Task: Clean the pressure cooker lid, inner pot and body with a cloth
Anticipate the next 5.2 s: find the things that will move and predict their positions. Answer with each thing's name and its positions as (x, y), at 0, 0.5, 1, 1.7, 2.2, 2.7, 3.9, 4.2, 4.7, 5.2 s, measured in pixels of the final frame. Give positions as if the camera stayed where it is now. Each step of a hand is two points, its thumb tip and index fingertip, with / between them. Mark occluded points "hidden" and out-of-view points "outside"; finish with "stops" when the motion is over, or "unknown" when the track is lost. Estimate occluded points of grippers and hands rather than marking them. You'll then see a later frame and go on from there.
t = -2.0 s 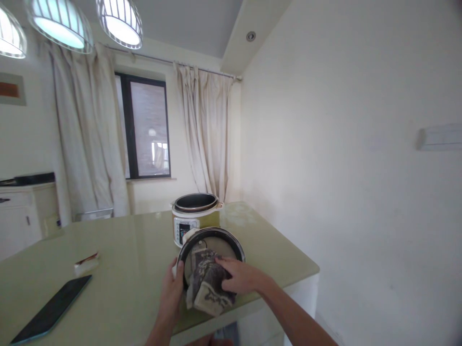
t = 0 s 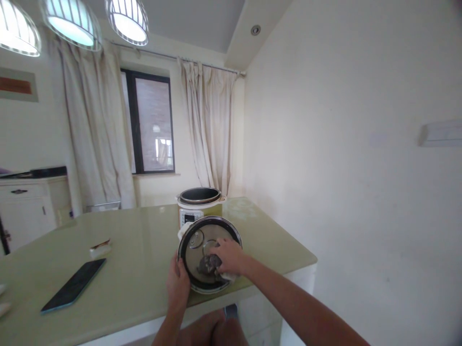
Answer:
gray patterned cloth: (212, 262) (209, 231) (207, 272) (208, 229) (215, 253) (205, 241) (211, 265) (203, 242) (205, 267) (222, 247)
left hand: (180, 259)/(180, 251) (181, 261)/(179, 251) (182, 258)/(182, 248) (181, 260)/(178, 249) (189, 260)/(187, 243) (210, 236)/(214, 224) (207, 259)/(217, 252) (209, 233)/(210, 222) (201, 264)/(211, 256) (223, 239)/(219, 229)
right hand: (215, 273)/(209, 254) (207, 241)/(203, 229) (207, 286)/(200, 262) (209, 236)/(201, 229) (226, 239)/(233, 220) (228, 247)/(224, 247) (233, 250)/(229, 258) (231, 254)/(228, 259) (233, 249)/(231, 257) (233, 255)/(229, 257)

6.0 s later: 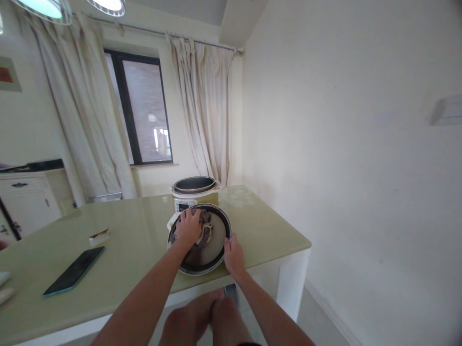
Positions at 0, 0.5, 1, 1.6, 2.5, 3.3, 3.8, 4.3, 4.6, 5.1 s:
gray patterned cloth: (201, 234) (199, 257) (206, 233) (190, 256) (199, 242) (200, 239) (201, 241) (205, 243) (206, 233) (204, 244)
left hand: (199, 224)/(201, 214) (197, 255)/(209, 247) (205, 221)/(205, 214) (188, 248)/(199, 243) (196, 232)/(200, 220) (196, 232)/(200, 221) (200, 233)/(203, 222) (203, 247)/(210, 230) (208, 226)/(206, 215) (204, 244)/(208, 229)

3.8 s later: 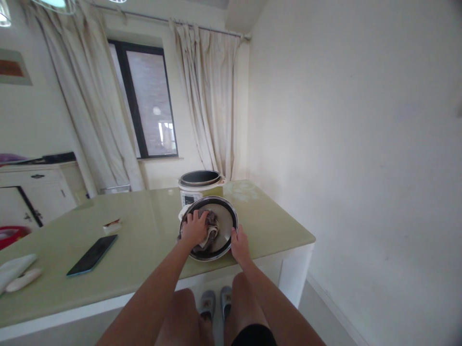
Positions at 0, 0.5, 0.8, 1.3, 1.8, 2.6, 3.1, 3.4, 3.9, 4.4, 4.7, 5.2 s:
gray patterned cloth: (207, 232) (211, 234) (212, 224) (210, 234) (226, 229) (184, 225) (219, 230) (215, 233) (209, 235) (206, 210) (209, 209) (211, 239)
left hand: (206, 224)/(209, 214) (209, 237)/(216, 222) (214, 218)/(212, 208) (211, 235)/(214, 221) (229, 222)/(226, 215) (194, 225)/(204, 220) (223, 230)/(225, 215) (211, 225)/(206, 208) (184, 230)/(183, 226) (183, 233)/(184, 225) (183, 232)/(183, 225) (181, 229)/(183, 221)
right hand: (233, 227)/(230, 230) (234, 226)/(230, 231) (232, 229)/(230, 231) (232, 229)/(229, 232) (235, 232)/(229, 230) (231, 233)/(228, 236) (231, 233)/(228, 235) (232, 234)/(235, 224) (223, 233)/(221, 223) (203, 220)/(198, 218) (214, 219)/(207, 209) (212, 256)/(208, 244)

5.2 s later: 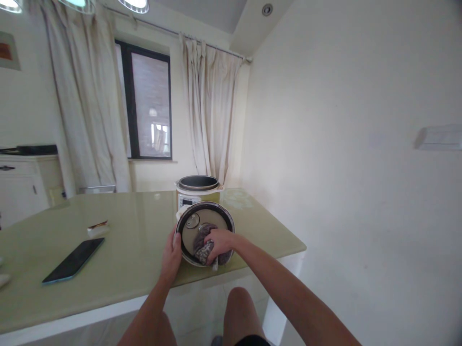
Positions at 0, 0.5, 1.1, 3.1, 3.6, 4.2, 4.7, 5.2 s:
gray patterned cloth: (207, 245) (191, 246) (198, 213) (187, 232) (201, 248) (206, 256) (222, 216) (218, 219)
left hand: (177, 234)/(179, 226) (173, 235)/(177, 228) (183, 240)/(177, 228) (180, 237)/(183, 234) (179, 235)/(182, 231) (185, 237)/(184, 233) stops
right hand: (208, 263)/(204, 250) (186, 259)/(182, 237) (198, 217)/(194, 218) (181, 236)/(183, 217) (194, 260)/(190, 245) (205, 267)/(194, 252) (213, 216)/(211, 218) (221, 225)/(214, 215)

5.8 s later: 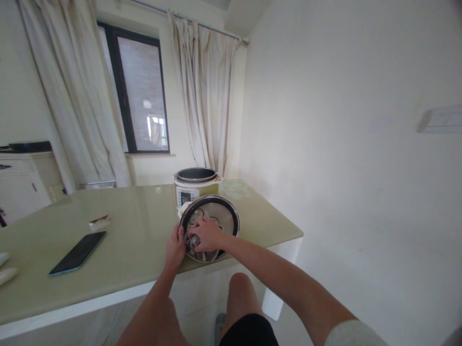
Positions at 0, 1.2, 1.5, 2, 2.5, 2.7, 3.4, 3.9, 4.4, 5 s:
gray patterned cloth: (200, 244) (215, 209) (215, 236) (210, 238) (215, 205) (204, 209) (209, 241) (217, 233) (209, 207) (214, 242)
right hand: (194, 251)/(189, 237) (215, 214)/(212, 208) (216, 245)/(211, 232) (207, 247)/(200, 237) (206, 205)/(208, 205) (198, 208)/(197, 208) (202, 251)/(199, 241) (212, 238)/(213, 226) (203, 207)/(203, 206) (208, 248)/(199, 236)

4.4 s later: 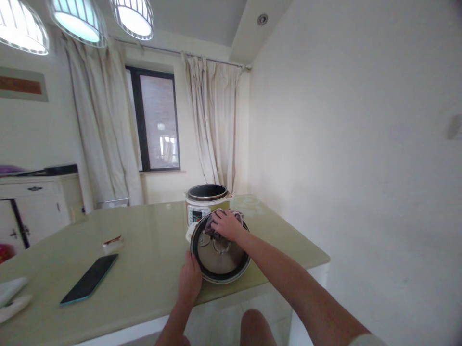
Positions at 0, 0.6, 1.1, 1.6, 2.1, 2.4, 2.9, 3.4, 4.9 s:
gray patterned cloth: (221, 227) (227, 268) (217, 259) (218, 228) (236, 242) (221, 268) (234, 253) (218, 227) (212, 226)
right hand: (215, 227)/(214, 225) (222, 275)/(211, 260) (212, 267)/(208, 252) (214, 230)/(213, 229) (235, 248)/(232, 236) (215, 274)/(208, 261) (233, 255)/(230, 246) (216, 229)/(214, 226) (210, 229)/(210, 229)

